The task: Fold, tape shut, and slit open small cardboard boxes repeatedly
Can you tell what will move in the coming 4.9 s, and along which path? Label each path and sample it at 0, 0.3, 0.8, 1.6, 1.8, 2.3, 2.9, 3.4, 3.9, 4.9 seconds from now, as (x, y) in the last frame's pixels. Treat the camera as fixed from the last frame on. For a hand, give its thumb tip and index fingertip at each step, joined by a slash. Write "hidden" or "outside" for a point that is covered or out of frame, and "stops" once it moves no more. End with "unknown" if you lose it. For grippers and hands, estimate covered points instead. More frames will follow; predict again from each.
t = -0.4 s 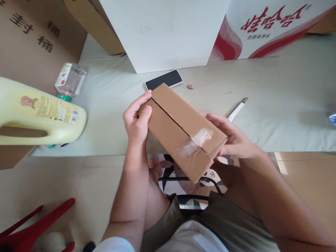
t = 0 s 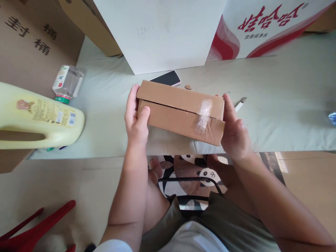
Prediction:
small taped cardboard box: (181, 112) (184, 112) (184, 112) (184, 111) (184, 111) (184, 110) (184, 111) (184, 110) (183, 112) (149, 125)
white utility knife: (238, 106) (238, 106) (238, 106) (266, 95) (292, 94) (285, 124) (284, 129) (279, 124) (257, 113) (235, 101)
left hand: (149, 111)/(137, 87) (152, 112)/(141, 87) (155, 111)/(145, 87) (155, 111)/(143, 87) (155, 111)/(143, 87) (155, 111)/(143, 86) (156, 111)/(144, 86) (156, 110)/(145, 87) (151, 108)/(146, 95) unknown
right hand: (234, 123)/(223, 96) (226, 133)/(228, 95) (231, 121)/(224, 93) (266, 98)/(267, 98) outside/(313, 107) (292, 129)/(272, 135) (295, 123)/(261, 137) (300, 113)/(264, 129) unknown

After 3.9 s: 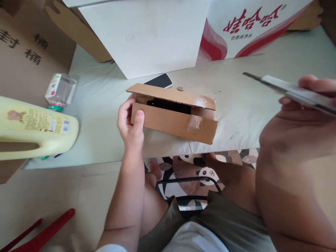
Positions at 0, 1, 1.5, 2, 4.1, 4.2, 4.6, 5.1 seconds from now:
small taped cardboard box: (173, 114) (141, 129) (157, 116) (182, 92) (177, 137) (178, 134) (173, 129) (145, 91)
white utility knife: (234, 112) (223, 105) stops

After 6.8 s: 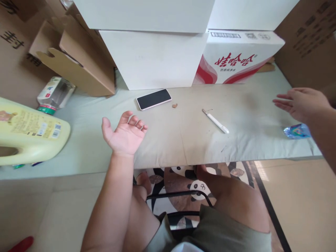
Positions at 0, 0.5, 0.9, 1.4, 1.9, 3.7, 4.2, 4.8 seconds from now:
small taped cardboard box: (79, 59) (79, 59) (88, 67) (110, 88) (176, 133) (178, 132) (172, 138) (174, 138)
left hand: (98, 115)/(127, 114) (71, 128)/(88, 124) (61, 133)/(65, 129) (29, 146)/(57, 139) (76, 139)/(111, 117) (131, 135)/(131, 108) (143, 133)/(141, 114) (138, 128)/(141, 120)

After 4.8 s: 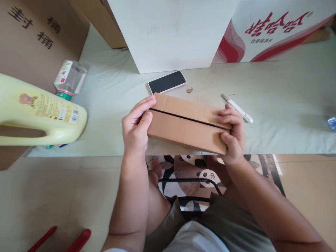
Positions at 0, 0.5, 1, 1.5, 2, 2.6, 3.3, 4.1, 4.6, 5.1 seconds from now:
small taped cardboard box: (188, 125) (189, 125) (187, 125) (188, 126) (187, 126) (183, 123) (187, 106) (197, 105) (220, 103) (201, 93)
left hand: (152, 111)/(156, 103) (155, 111)/(161, 99) (155, 113)/(161, 109) (158, 116)/(165, 110) (158, 115)/(165, 111) (146, 114)/(151, 109) (136, 105)/(142, 101) (144, 103)/(153, 100) (161, 112)/(174, 112) (158, 103)/(172, 111)
right hand: (222, 134)/(215, 124) (225, 137)/(213, 127) (223, 133)/(212, 130) (222, 134)/(212, 131) (223, 142)/(217, 125) (219, 133)/(219, 107) (239, 141)/(222, 115) (243, 138)/(242, 123) (265, 127)/(316, 84) unknown

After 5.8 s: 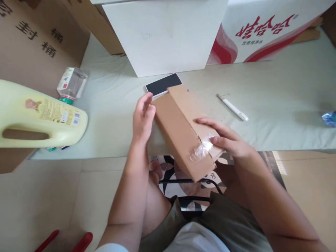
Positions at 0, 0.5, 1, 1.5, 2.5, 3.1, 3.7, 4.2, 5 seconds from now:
small taped cardboard box: (188, 132) (180, 133) (190, 114) (192, 110) stops
white utility knife: (233, 107) (233, 107) (233, 107) (233, 107) (229, 107) (299, 81) (284, 101) (274, 106) (279, 103)
left hand: (154, 104)/(153, 95) (154, 108)/(155, 97) (152, 105)/(154, 97) (158, 111)/(159, 89) (158, 112)/(159, 95) stops
right hand: (208, 138)/(196, 121) (220, 126)/(208, 116) (220, 133)/(232, 100) (235, 120)/(231, 94) (229, 118)/(230, 105) (292, 98)/(294, 77) (309, 88)/(290, 97) outside/(277, 114) (303, 73)/(273, 113)

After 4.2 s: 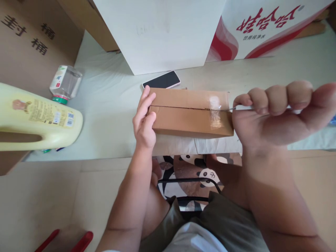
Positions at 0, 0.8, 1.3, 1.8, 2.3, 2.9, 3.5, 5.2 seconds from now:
white utility knife: (278, 108) (285, 105) (281, 101) (298, 108) hidden hidden hidden (241, 119)
left hand: (153, 114)/(155, 94) (154, 114)/(156, 95) (155, 113)/(156, 95) (154, 115)/(146, 95) (151, 113)/(153, 117) (150, 116)/(153, 118) (151, 114)/(153, 119) (98, 103)/(115, 104)
right hand: outside/(281, 116) (314, 71)/(277, 115) (298, 70)/(266, 110) outside/(307, 108) (224, 112)/(224, 110) (218, 117)/(217, 119) (217, 117)/(219, 120) unknown

